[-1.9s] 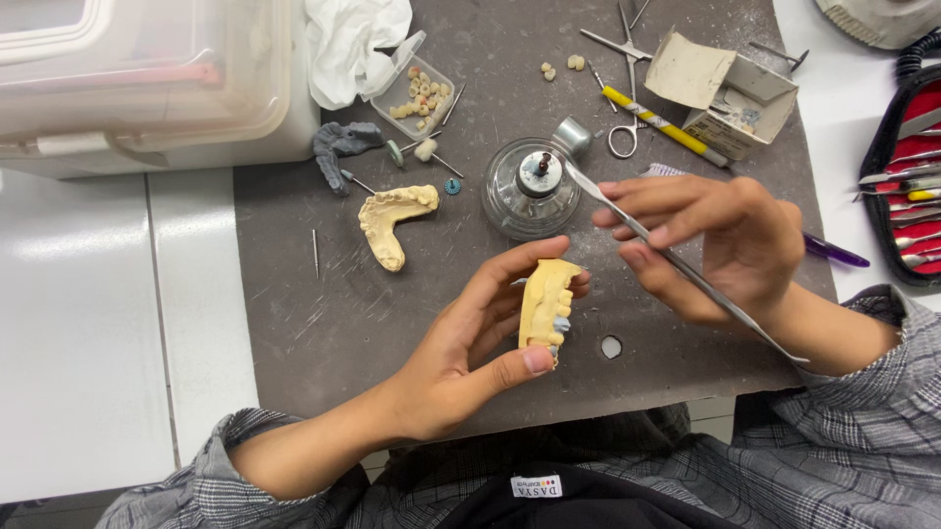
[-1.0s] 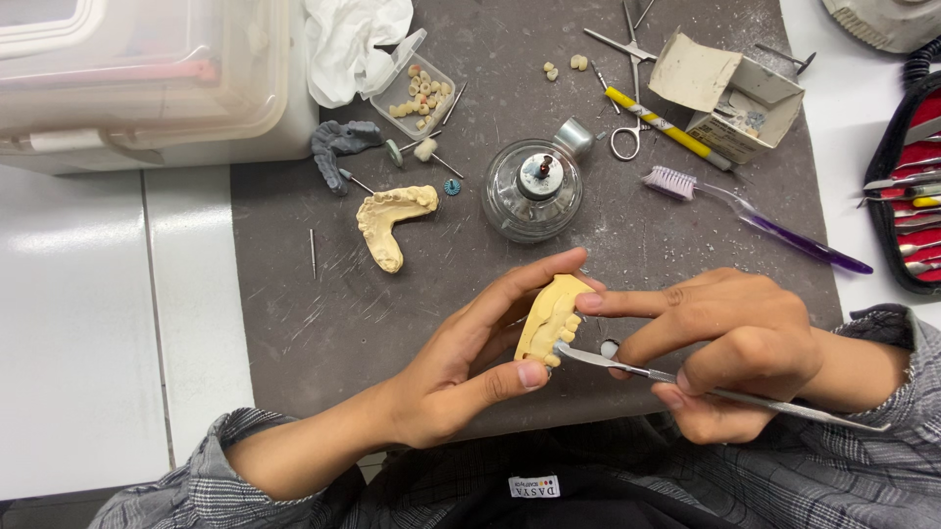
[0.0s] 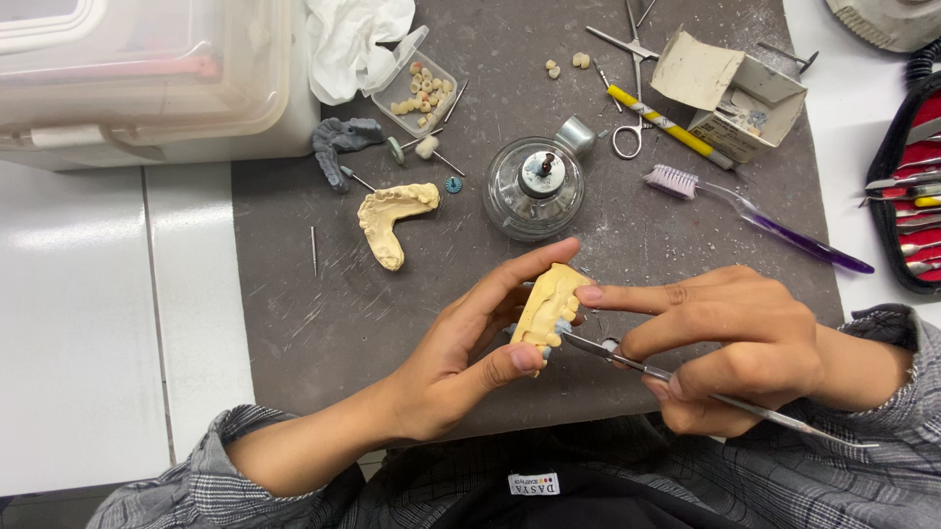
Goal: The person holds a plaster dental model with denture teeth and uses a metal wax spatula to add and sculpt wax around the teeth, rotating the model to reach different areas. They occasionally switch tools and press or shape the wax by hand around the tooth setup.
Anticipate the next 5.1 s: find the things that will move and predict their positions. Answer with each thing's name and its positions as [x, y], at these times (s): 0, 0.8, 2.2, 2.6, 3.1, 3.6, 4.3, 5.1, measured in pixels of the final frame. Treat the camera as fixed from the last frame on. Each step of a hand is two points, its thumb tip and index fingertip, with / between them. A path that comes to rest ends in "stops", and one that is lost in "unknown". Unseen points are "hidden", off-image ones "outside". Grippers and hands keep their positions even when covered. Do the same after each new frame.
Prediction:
yellow plaster dental model with blue wax teeth: [547, 312] [536, 312] [546, 310] [545, 309] [547, 306] [545, 307] [565, 315] [570, 310]
metal wax spatula: [715, 395] [716, 394] [732, 384] [728, 380] [732, 377] [727, 381] [712, 367] [716, 357]
left hand: [538, 354]/[564, 244] [547, 367]/[562, 243] [549, 361]/[566, 245] [551, 359]/[571, 243] [556, 361]/[572, 242] [559, 374]/[571, 245] [537, 309]/[595, 252] [534, 270]/[604, 253]
right hand: [649, 380]/[680, 370] [647, 366]/[677, 364] [669, 364]/[702, 360] [667, 357]/[698, 353] [671, 354]/[703, 350] [666, 358]/[697, 349] [653, 344]/[698, 342] [653, 327]/[694, 326]

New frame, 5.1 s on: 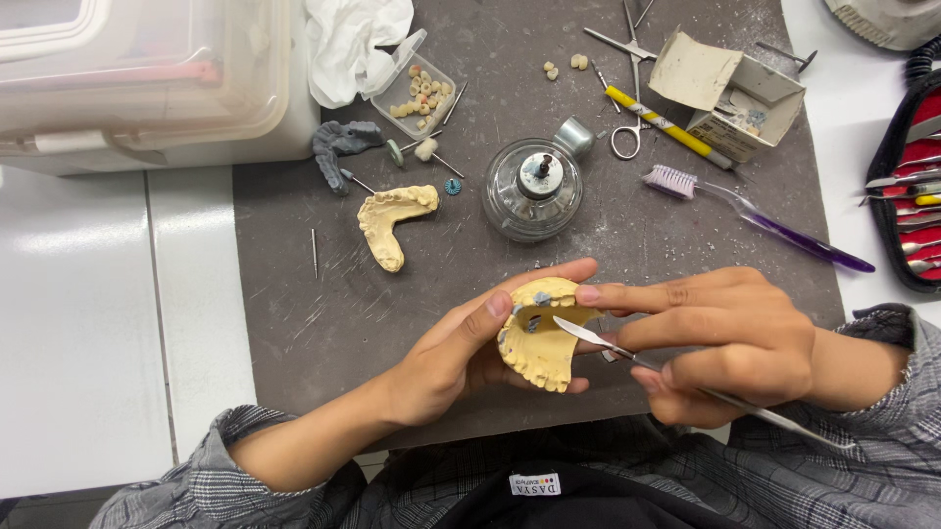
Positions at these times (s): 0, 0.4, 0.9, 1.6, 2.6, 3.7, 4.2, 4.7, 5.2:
yellow plaster dental model with blue wax teeth: [544, 332] [559, 312] [560, 313] [559, 317] [560, 310] [576, 258] [582, 250] [523, 278] [512, 283]
metal wax spatula: [698, 386] [715, 382] [711, 385] [708, 383] [703, 375] [675, 203] [677, 201] [644, 267] [632, 343]
left hand: [502, 292]/[583, 269] [547, 351]/[577, 256] [554, 364]/[575, 257] [560, 382]/[571, 261] [564, 375]/[568, 253] [586, 303]/[584, 218] [591, 296]/[585, 229] [519, 307]/[537, 226] [510, 308]/[529, 233]
right hand: [633, 351]/[674, 353] [659, 359]/[692, 353] [656, 359]/[692, 357] [653, 358]/[689, 355] [651, 353]/[701, 355] [634, 195]/[662, 167] [637, 194]/[666, 167] [603, 259]/[628, 243] [589, 325]/[618, 326]

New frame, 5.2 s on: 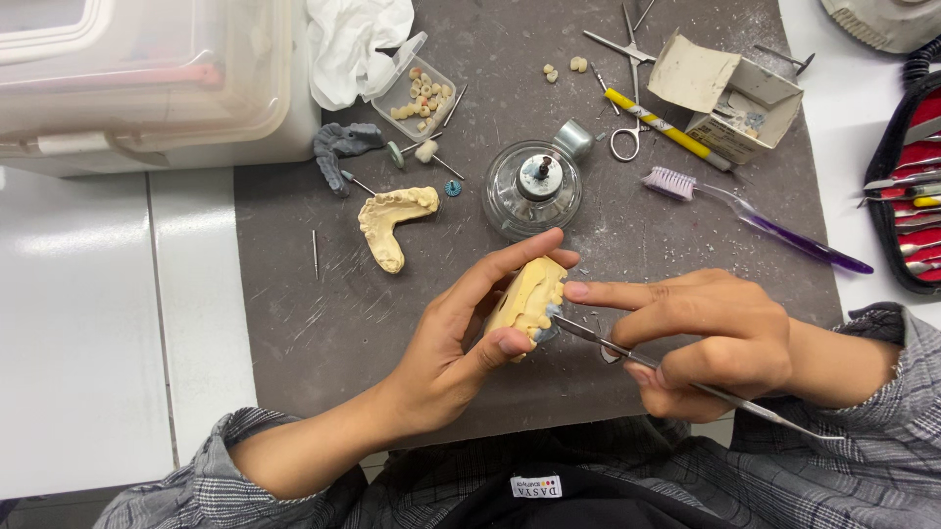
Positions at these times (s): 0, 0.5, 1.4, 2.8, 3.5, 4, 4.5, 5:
metal wax spatula: [691, 382] [695, 380] [694, 386] [687, 362] [691, 376] [693, 378] [686, 370] [682, 368]
left hand: [527, 337]/[549, 234] [534, 342]/[549, 235] [545, 370]/[542, 243] [535, 348]/[554, 244] [536, 371]/[554, 254] [534, 371]/[554, 257] [508, 343]/[552, 250] [505, 343]/[550, 250]
right hand: [627, 353]/[672, 359] [633, 356]/[676, 359] [630, 355]/[673, 364] [631, 343]/[669, 341] [640, 358]/[679, 352] [643, 363]/[685, 353] [632, 356]/[673, 349] [626, 356]/[668, 351]

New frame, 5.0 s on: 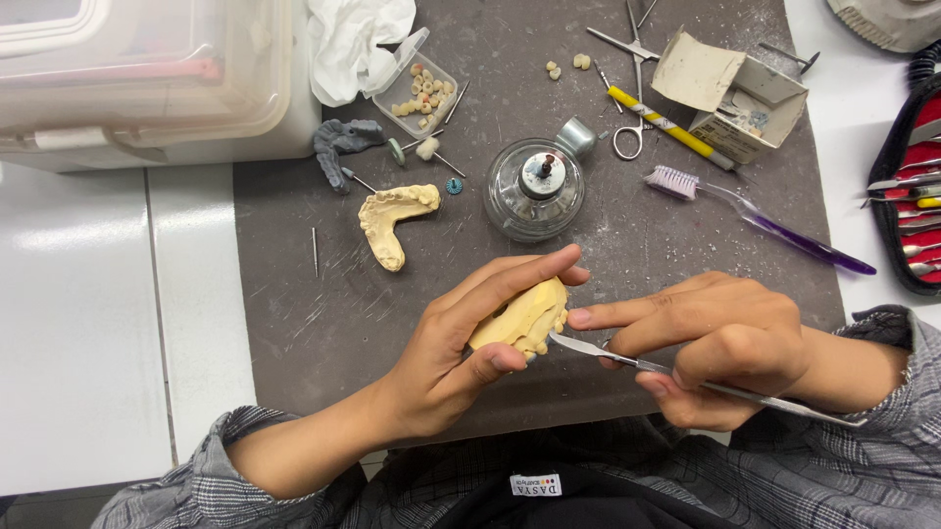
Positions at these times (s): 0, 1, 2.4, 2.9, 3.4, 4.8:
metal wax spatula: [701, 382] [678, 379] [670, 376] [656, 364] [645, 358] [638, 255]
left hand: [514, 359]/[559, 256] [511, 333]/[556, 260] [520, 360]/[541, 255] [481, 277]/[562, 262] [490, 270]/[571, 264] [499, 332]/[541, 259]
right hand: [640, 368]/[687, 363] [622, 355]/[662, 354] [615, 351]/[655, 355] [604, 340]/[647, 342] [586, 335]/[633, 340] [610, 239]/[624, 219]

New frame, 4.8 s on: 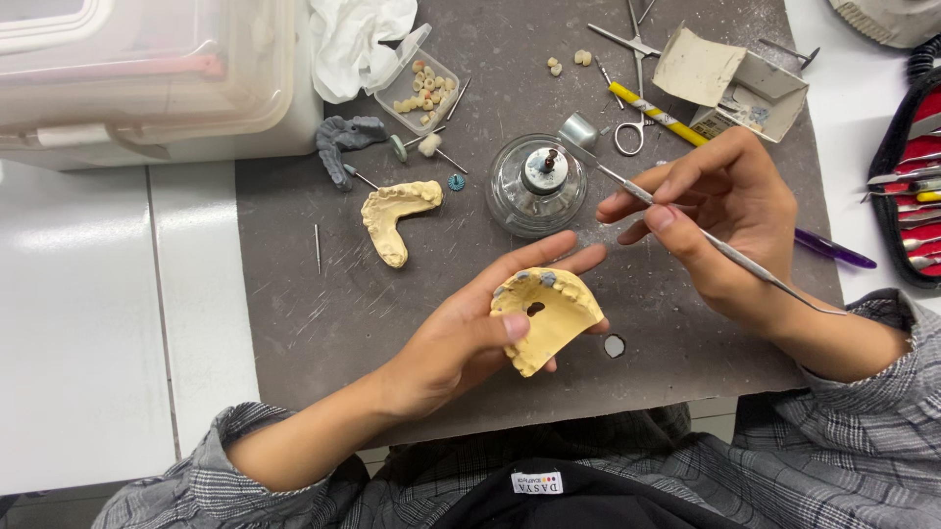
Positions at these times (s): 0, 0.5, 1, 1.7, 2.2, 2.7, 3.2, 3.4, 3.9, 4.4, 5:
yellow plaster dental model with blue wax teeth: [544, 314] [592, 359] [537, 370] [524, 376] [498, 366] [438, 359] [403, 338] [394, 340] [403, 348] [402, 329] [452, 346]
metal wax spatula: [691, 226] [785, 250] [818, 250] [826, 251] [858, 277] [870, 259] [865, 255] [846, 254] [818, 236] [811, 231] [840, 122]
left hand: [523, 320]/[569, 233] [596, 483]/[588, 268] [369, 374]/[606, 258] [582, 397]/[611, 321] [559, 376]/[584, 301] [514, 359]/[549, 291] [477, 336]/[508, 257] [466, 336]/[493, 256] [473, 348]/[493, 265] [468, 330]/[486, 254] [512, 350]/[531, 269]
right hand: [655, 208]/[672, 182] [746, 220]/[791, 193] [768, 209]/[815, 185] [774, 207]/[821, 182] [780, 238]/[831, 217] [755, 313]/[807, 282] [751, 312]/[801, 280] [750, 305]/[793, 282] [723, 284]/[758, 266] [732, 284]/[762, 254] [817, 115]/[814, 94]

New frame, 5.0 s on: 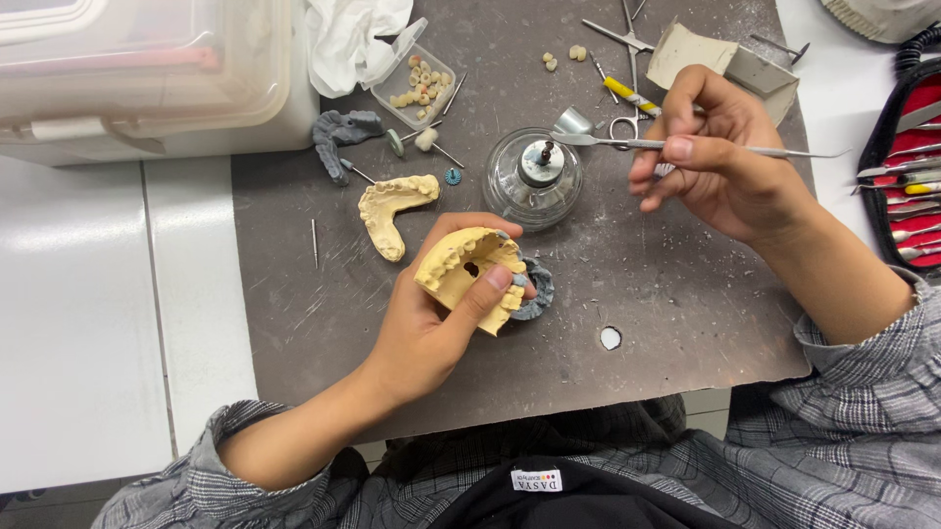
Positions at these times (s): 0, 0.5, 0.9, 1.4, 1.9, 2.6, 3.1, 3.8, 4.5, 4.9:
yellow plaster dental model with blue wax teeth: [470, 275] [507, 290] stops
metal wax spatula: [691, 147] [717, 240] [707, 265] [706, 275] [706, 276] [706, 275] [706, 275] [706, 276] [705, 279] [706, 286]
left hand: [503, 273]/[513, 233] [530, 287]/[552, 250] [529, 292]/[548, 256] stops
right hand: [678, 143]/[678, 130] [681, 276]/[658, 244] [664, 305]/[626, 274] [657, 310]/[626, 276] [654, 312]/[626, 277] [659, 313]/[628, 277] [660, 313]/[629, 277] [661, 311]/[630, 279] [656, 315]/[627, 279] [656, 320]/[628, 284]

